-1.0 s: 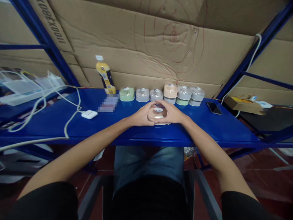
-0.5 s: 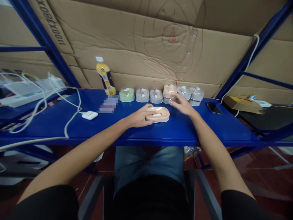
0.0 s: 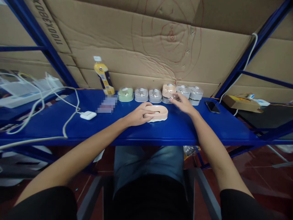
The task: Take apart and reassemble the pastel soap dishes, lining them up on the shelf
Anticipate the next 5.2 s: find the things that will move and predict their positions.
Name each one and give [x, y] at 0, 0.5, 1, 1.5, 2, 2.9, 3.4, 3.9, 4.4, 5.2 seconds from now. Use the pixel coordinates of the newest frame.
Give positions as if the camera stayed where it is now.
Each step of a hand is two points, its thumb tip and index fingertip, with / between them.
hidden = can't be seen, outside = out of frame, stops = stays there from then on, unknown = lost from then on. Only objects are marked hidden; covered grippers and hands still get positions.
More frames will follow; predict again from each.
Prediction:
peach soap dish insert: [157, 112] [143, 103] [147, 102] [156, 113] [156, 114] [156, 87] [156, 91] stops
clear lid of peach soap dish: [171, 97] [171, 101] [170, 102] [159, 108] [156, 111] [155, 84] [156, 86] stops
green soap dish insert: [125, 96] [125, 96] [125, 96] [125, 96] [125, 96] [125, 96] [125, 96] [129, 92] [156, 110] [157, 112]
clear lid of green soap dish: [125, 92] [125, 92] [125, 92] [125, 92] [125, 92] [125, 92] [125, 92] [128, 89] [157, 106] [171, 99]
left hand: [152, 117]/[157, 114] [141, 106]/[141, 107] [145, 109]/[144, 107] [155, 121]/[153, 107] [157, 122]/[155, 104] [161, 89]/[150, 81] [144, 84]/[140, 81] [133, 95]/[121, 88] [152, 120]/[155, 99] [153, 118]/[156, 115]
right hand: [168, 100]/[170, 95] [167, 105]/[169, 99] [167, 108]/[169, 101] [159, 117]/[155, 103] [154, 121]/[149, 106] [182, 87]/[175, 89] [184, 86]/[177, 91] [182, 87]/[176, 93] [155, 117]/[155, 96] [167, 103]/[169, 98]

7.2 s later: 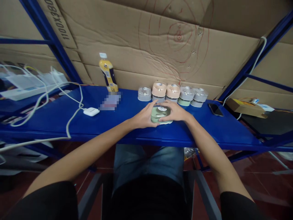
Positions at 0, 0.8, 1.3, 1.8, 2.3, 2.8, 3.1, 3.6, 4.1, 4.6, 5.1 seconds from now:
peach soap dish insert: [159, 91] [159, 91] [159, 91] [148, 89] [143, 89] stops
clear lid of peach soap dish: [159, 86] [159, 86] [159, 86] [148, 85] [143, 84] stops
green soap dish insert: [160, 114] [142, 83] [147, 89] [134, 87] [128, 87] stops
clear lid of green soap dish: [161, 111] [141, 80] [146, 84] [133, 82] [127, 82] stops
grey soap dish insert: [200, 96] [197, 95] [192, 95] [188, 95] [183, 93] [193, 87] [174, 94] [157, 112] [162, 114] [146, 100] [152, 101]
clear lid of grey soap dish: [201, 92] [197, 90] [193, 90] [189, 90] [184, 89] [194, 84] [174, 89] [158, 109] [178, 98] [176, 107] [181, 105]
grey soap dish insert: [186, 95] [186, 95] [186, 95] [176, 94] [171, 93] stops
clear lid of grey soap dish: [187, 90] [187, 90] [187, 90] [177, 89] [171, 88] stops
green soap dish insert: [184, 103] [184, 103] [184, 103] [174, 102] [170, 101] stops
peach soap dish insert: [173, 92] [173, 92] [173, 92] [162, 91] [157, 90] stops
clear lid of peach soap dish: [174, 87] [174, 87] [174, 87] [163, 86] [157, 85] stops
grey soap dish with clear lid: [145, 94] [145, 94] [148, 97] [134, 96] [129, 96] stops
grey soap dish with clear lid: [158, 99] [158, 99] [158, 99] [147, 98] [142, 97] stops
grey soap dish with clear lid: [172, 100] [172, 100] [172, 100] [160, 100] [156, 99] stops
grey soap dish with clear lid: [197, 104] [197, 104] [192, 103] [187, 102] [182, 101] [185, 98] stops
left hand: [159, 125]/[159, 100] [146, 90]/[133, 80] [146, 83]/[140, 83] [134, 88]/[127, 81] [128, 87]/[119, 81] [129, 80]/[122, 72] [156, 103]/[153, 87] [158, 122]/[157, 103] [160, 121]/[161, 115] [145, 104]/[143, 103] [149, 107]/[148, 105]
right hand: [158, 122]/[154, 105] [201, 85]/[199, 86] unknown

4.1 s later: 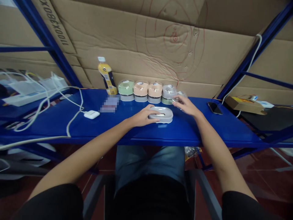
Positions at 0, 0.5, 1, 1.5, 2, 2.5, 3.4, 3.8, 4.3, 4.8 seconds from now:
grey soap dish insert: [161, 114] [145, 101] [151, 102] [160, 113] [160, 115] [159, 115] [196, 107] [193, 100] [190, 100] [193, 101]
clear lid of grey soap dish: [176, 98] [175, 107] [180, 104] [163, 109] [160, 111] [160, 112] [196, 103] [193, 96] [191, 96] [194, 97]
left hand: [159, 121]/[160, 115] [144, 105]/[143, 104] [148, 107]/[148, 106] [160, 122]/[157, 103] [161, 125]/[157, 102] [160, 126]/[155, 101] [159, 121]/[156, 105] [158, 120]/[156, 106] stops
right hand: [170, 104]/[170, 99] [172, 113]/[174, 105] [172, 110]/[174, 101] [160, 118]/[158, 105] [158, 120]/[155, 106] [157, 121]/[153, 107] [192, 104]/[203, 101] [192, 100]/[197, 98] [189, 101]/[193, 96] [176, 105]/[179, 94]

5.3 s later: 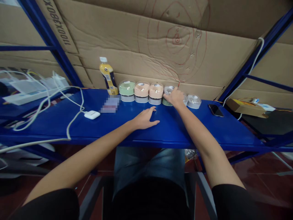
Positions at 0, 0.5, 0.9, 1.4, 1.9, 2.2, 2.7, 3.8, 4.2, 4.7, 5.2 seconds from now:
grey soap dish insert: [169, 93] [166, 103] [157, 115] [158, 114] [145, 106] [146, 105] [158, 115] [167, 108] [194, 96] stops
clear lid of grey soap dish: [170, 89] [167, 98] [158, 112] [174, 103] [174, 111] [175, 110] [162, 111] [168, 104] [195, 92] stops
white base of grey soap dish: hidden hidden [162, 125] [159, 120] [159, 120] [159, 120] [159, 120] [169, 115] hidden hidden hidden
clear lid of green soap dish: hidden hidden [169, 96] [169, 96] [169, 96] [169, 96] [169, 96] [169, 96] [169, 96] [169, 96] [168, 102]
left hand: [159, 121]/[157, 109] [156, 113]/[153, 99] [157, 124]/[156, 107] [157, 121]/[159, 116] [145, 110]/[144, 109] [145, 109]/[144, 109] [158, 123]/[155, 105] [155, 120]/[152, 103] [155, 120]/[153, 104] stops
right hand: [164, 95]/[174, 90] [172, 107]/[169, 96] [157, 125]/[154, 105] [169, 106]/[171, 99] [174, 118]/[172, 106] [173, 117]/[171, 106] [160, 120]/[156, 104] [169, 114]/[166, 99] [190, 93]/[201, 92] [169, 99]/[173, 89] [161, 109]/[166, 103]

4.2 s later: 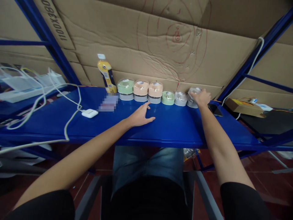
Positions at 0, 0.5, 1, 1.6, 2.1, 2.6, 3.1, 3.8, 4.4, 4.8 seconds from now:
green soap dish insert: [168, 99] [168, 99] [168, 104] [156, 114] [159, 115] [143, 105] [159, 113] [159, 116] [164, 111] [166, 111]
clear lid of green soap dish: [168, 95] [168, 95] [168, 100] [157, 111] [173, 102] [175, 109] [174, 101] [160, 112] [164, 107] [165, 107]
left hand: [155, 119]/[152, 103] [155, 119]/[152, 104] [155, 119]/[153, 105] [157, 126]/[155, 102] [157, 123]/[159, 117] [142, 109]/[140, 108] [156, 119]/[155, 110] [158, 126]/[157, 103] [161, 114]/[161, 106] [161, 114]/[160, 103]
right hand: [190, 92]/[201, 91] [169, 98]/[172, 88] [160, 108]/[166, 102] [155, 124]/[153, 105] [170, 108]/[172, 100] [174, 119]/[173, 105] [171, 108]/[171, 96] [157, 122]/[153, 107] [160, 113]/[166, 101] [162, 115]/[169, 101]

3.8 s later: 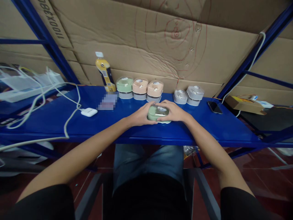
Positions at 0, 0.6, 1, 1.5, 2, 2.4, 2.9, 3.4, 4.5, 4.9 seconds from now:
green soap dish insert: [158, 114] [164, 109] [165, 109] [168, 104] [168, 100] [168, 96] stops
clear lid of green soap dish: [159, 110] [163, 105] [165, 105] [168, 100] [168, 96] [169, 93] stops
peach soap dish insert: [155, 90] [155, 90] [155, 90] [158, 89] [161, 85] [164, 111] [159, 113] stops
clear lid of peach soap dish: [156, 84] [156, 84] [156, 84] [157, 84] [160, 80] [163, 106] [160, 110] [178, 98] [169, 103] [161, 108]
left hand: [158, 124]/[156, 102] [160, 112]/[161, 104] [160, 113]/[160, 101] [162, 97]/[160, 85] [165, 91]/[159, 78] [160, 118]/[164, 97] [159, 123]/[160, 101] [157, 116]/[161, 112] [159, 120]/[157, 100] [160, 121]/[158, 100]
right hand: [156, 120]/[152, 105] [160, 111]/[166, 99] [162, 113]/[168, 99] [165, 109]/[174, 100] unknown

